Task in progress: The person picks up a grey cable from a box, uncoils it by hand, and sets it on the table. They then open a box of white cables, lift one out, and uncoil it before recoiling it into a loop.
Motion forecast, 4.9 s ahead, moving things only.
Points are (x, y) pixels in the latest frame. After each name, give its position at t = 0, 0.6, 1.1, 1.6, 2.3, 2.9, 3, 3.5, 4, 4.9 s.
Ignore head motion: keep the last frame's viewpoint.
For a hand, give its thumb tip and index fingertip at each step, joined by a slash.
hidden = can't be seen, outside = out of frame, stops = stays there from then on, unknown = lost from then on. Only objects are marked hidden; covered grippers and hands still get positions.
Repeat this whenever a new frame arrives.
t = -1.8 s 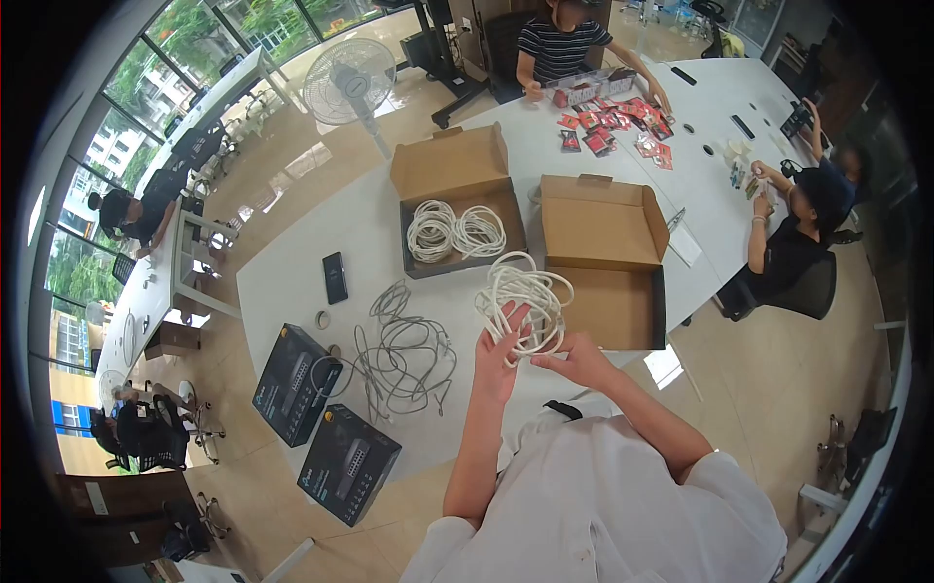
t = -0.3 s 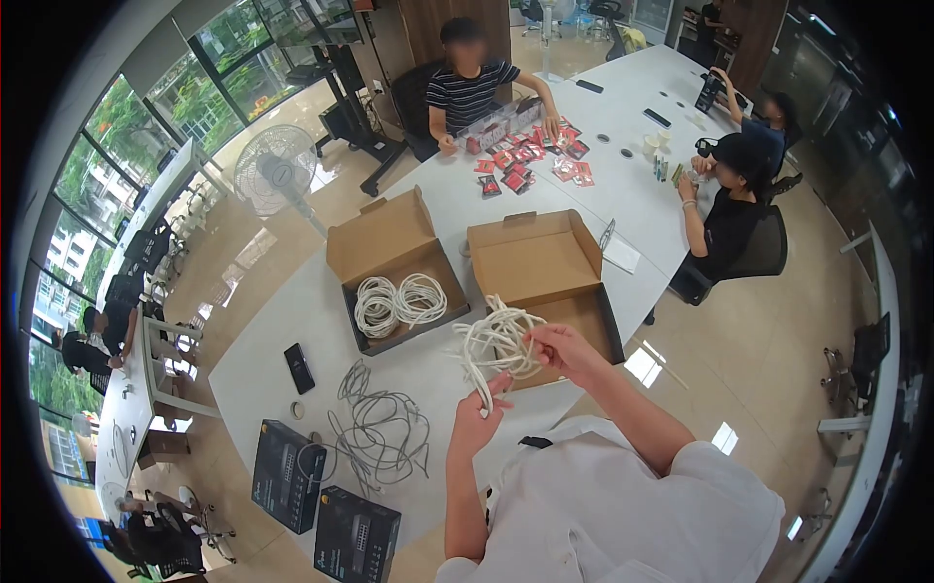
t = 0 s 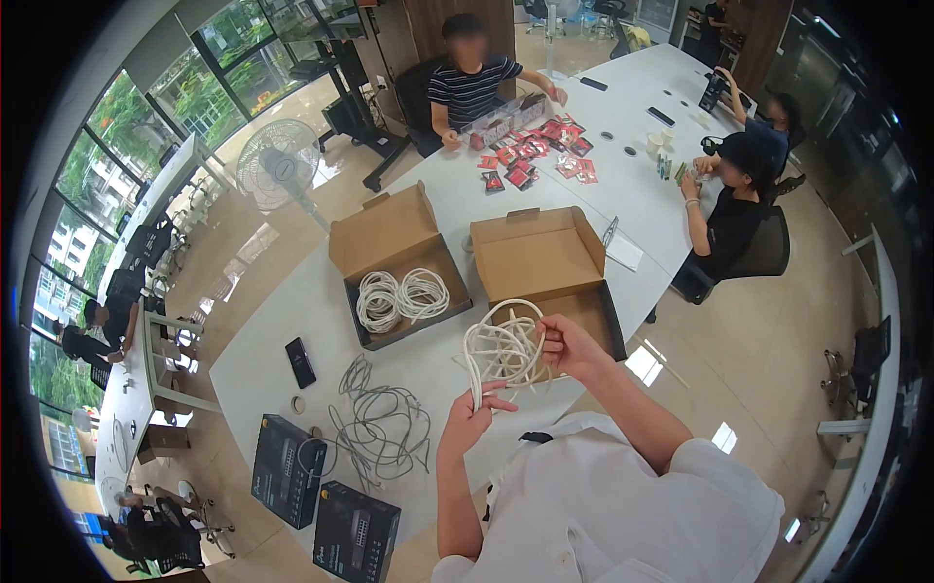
tangled white cable: (504, 347) (483, 369) (525, 361) (521, 387) (500, 394) (503, 365) (497, 366) (450, 372) (481, 372) (462, 411)
left hand: (491, 413)/(504, 384) (510, 404)/(508, 385) (484, 402)/(493, 406) (411, 431)/(441, 446) (401, 412)/(437, 424) (459, 395)/(469, 384) (450, 396)/(460, 382) (442, 393)/(445, 375) (451, 388)/(461, 392) (446, 400)/(444, 415)
right hand: (545, 320)/(548, 330) (507, 355)/(503, 366) (554, 310)/(549, 317) (530, 340)/(522, 334) (529, 365)/(516, 362) (551, 344)/(539, 342) (554, 336)/(543, 334) (561, 306)/(551, 300) (559, 299)/(550, 295) (540, 350)/(530, 348)

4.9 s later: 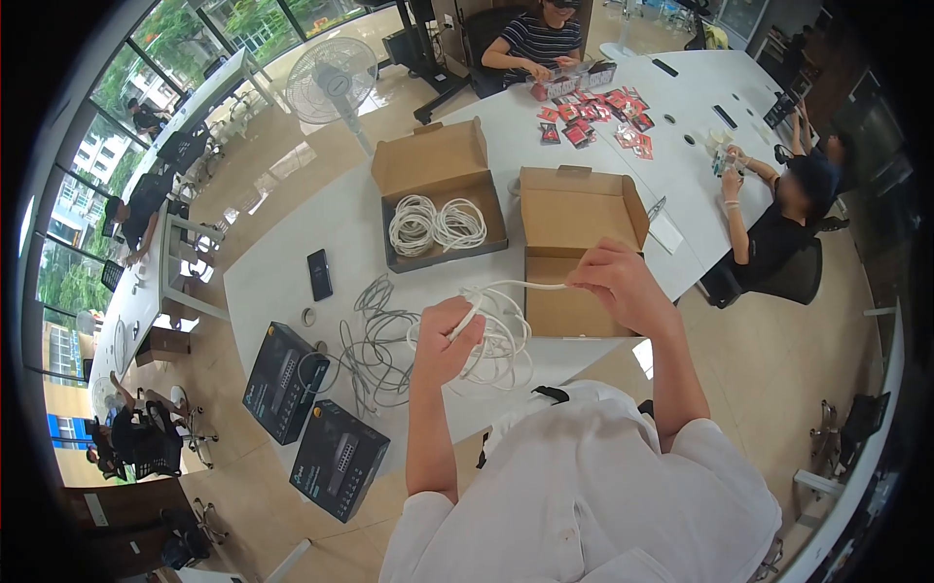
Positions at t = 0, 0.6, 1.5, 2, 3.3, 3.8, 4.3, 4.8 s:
tangled white cable: (493, 335) (519, 272) (498, 298) (472, 276) (526, 311) (514, 335) (479, 329) (512, 285)
left hand: (481, 320)/(472, 337) (497, 262)/(500, 283) (457, 304)/(459, 296) (380, 307)/(383, 298) (521, 335)/(503, 312) (501, 322)/(492, 312) (424, 314)/(421, 304) (397, 306)/(398, 301)
right hand: (586, 289)/(577, 284) (491, 333)/(479, 307) (517, 263)/(505, 244) (529, 252)/(521, 238) (557, 264)/(542, 267) (510, 318)/(511, 315) (545, 305)/(540, 323) (690, 190)/(667, 204)

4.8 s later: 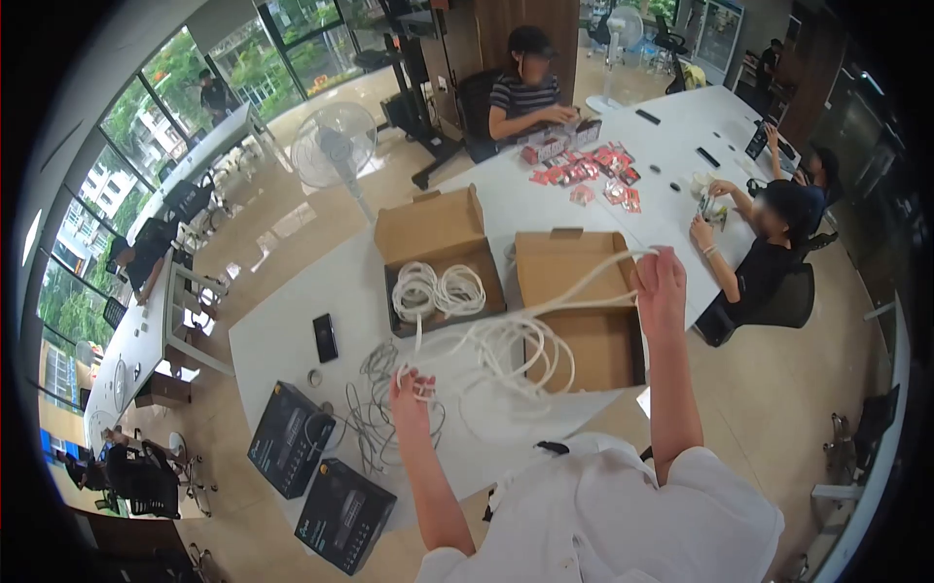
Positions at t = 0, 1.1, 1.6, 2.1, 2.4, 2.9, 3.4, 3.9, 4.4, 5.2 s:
tangled white cable: (511, 350) (481, 352) (456, 358) (458, 336) (454, 334) (456, 344) (453, 374) (483, 353) (504, 381) (539, 366)
left hand: (404, 370)/(405, 365) (366, 383)/(367, 371) (340, 404)/(339, 397) (341, 393)/(335, 374) (338, 399)/(330, 381) (345, 406)/(336, 391) (353, 400)/(351, 386) (351, 427)/(361, 407) (340, 426)/(355, 419) (512, 373)/(517, 364)
right hand: (668, 248)/(647, 264) (746, 266)/(733, 266) (717, 263)/(709, 264) (570, 310)/(562, 297) (547, 327)/(540, 310) (510, 349)/(502, 335) (503, 379)/(495, 368) (629, 261)/(623, 257) (693, 251)/(696, 248) (595, 287)/(579, 303)

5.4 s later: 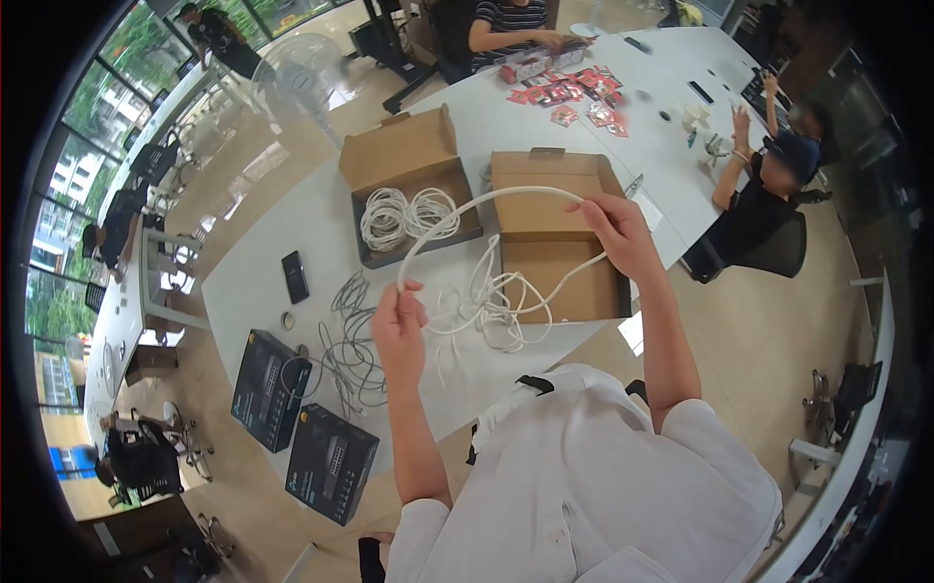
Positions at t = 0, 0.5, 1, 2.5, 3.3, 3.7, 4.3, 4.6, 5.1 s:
tangled white cable: (493, 297) (441, 325) (432, 311) (504, 300) (510, 296) (504, 300) (460, 316) (461, 314) (460, 306)
left hand: (408, 293)/(417, 291) (297, 339)/(309, 320) (318, 354)/(346, 370) (480, 318)/(478, 288) (529, 355)/(498, 298) (502, 307)/(507, 279) (301, 360)/(242, 323) (409, 323)/(395, 314) (474, 343)/(452, 308)
right hand: (586, 206)/(572, 214) (530, 263)/(516, 279) (462, 321)/(459, 284) (492, 259)/(478, 265) (501, 254)/(485, 255) (513, 321)/(494, 308) (547, 266)/(535, 248) (534, 301)/(527, 292) (575, 317)/(573, 309)

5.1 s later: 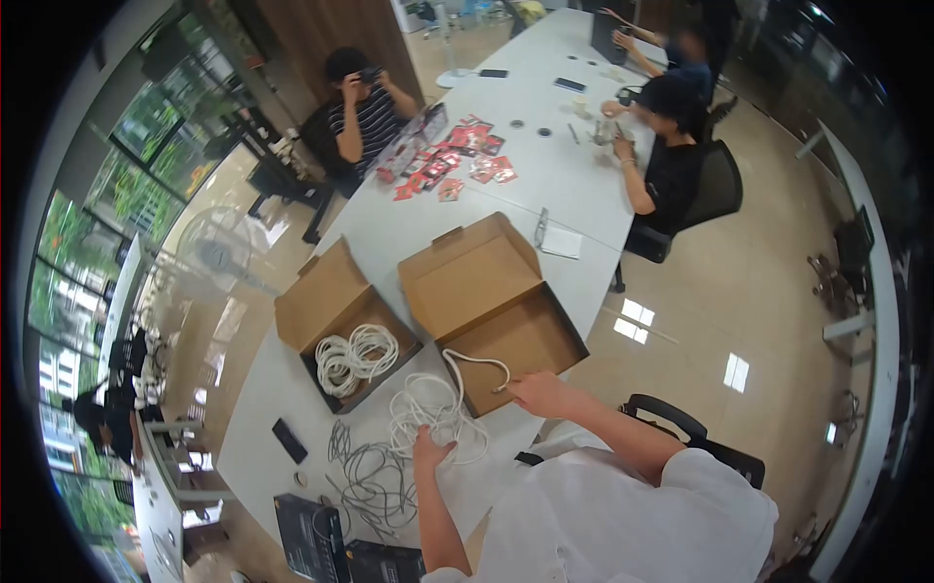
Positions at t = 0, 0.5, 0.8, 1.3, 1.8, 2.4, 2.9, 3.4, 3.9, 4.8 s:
tangled white cable: (436, 412) (422, 417) (342, 460) (336, 488) (359, 466) (380, 468) stops
coiled white cable: (372, 350) (372, 350) (372, 350) (372, 350) (372, 350) (372, 346) (342, 355) (374, 418) (411, 416) (407, 417)
left hand: (455, 447)/(423, 424) (402, 436)/(393, 433) (262, 497)/(257, 485) (261, 524)/(255, 524) (285, 470)/(281, 466) (375, 354)/(353, 362) (320, 364)/(323, 356) (337, 438)/(348, 452) (379, 449)/(400, 434) (399, 449)/(389, 442)
right hand: (519, 401)/(515, 394) (526, 401)/(519, 389) (507, 405)/(503, 394) (495, 424)/(489, 413) (480, 424)/(475, 413) (479, 416)/(474, 405) (478, 422)/(470, 409) (406, 403)/(396, 402) (436, 422)/(422, 401) (456, 395)/(452, 389)

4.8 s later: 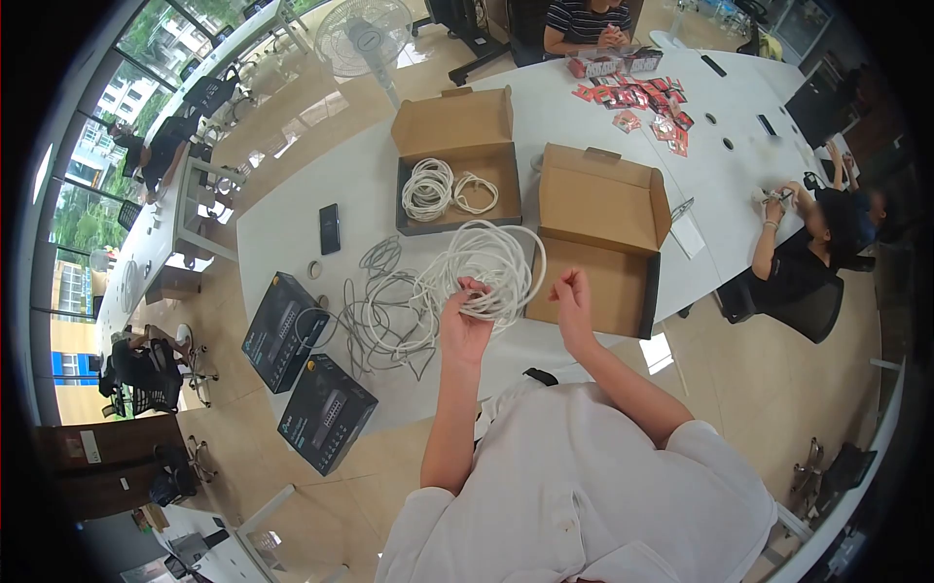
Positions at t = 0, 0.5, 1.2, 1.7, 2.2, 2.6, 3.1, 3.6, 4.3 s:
coiled white cable: (493, 271) (502, 263) (461, 275) (433, 273) (475, 265) (488, 288) (516, 278) (485, 275) (461, 297)
left hand: (468, 295)/(462, 282) (490, 285)/(477, 274) (428, 272)/(430, 279) (402, 284)/(405, 279) (442, 279)/(456, 268) (519, 303)/(516, 293) (542, 319)/(539, 303) (491, 304)/(489, 276) (395, 299)/(428, 266)
right hand: (552, 284)/(552, 275) (544, 305)/(542, 307) (558, 310)/(547, 327) (539, 331)/(539, 344) (527, 317)/(517, 331) (537, 286)/(521, 272) (570, 258)/(555, 247) (600, 251)/(559, 256) (549, 296)/(541, 308)

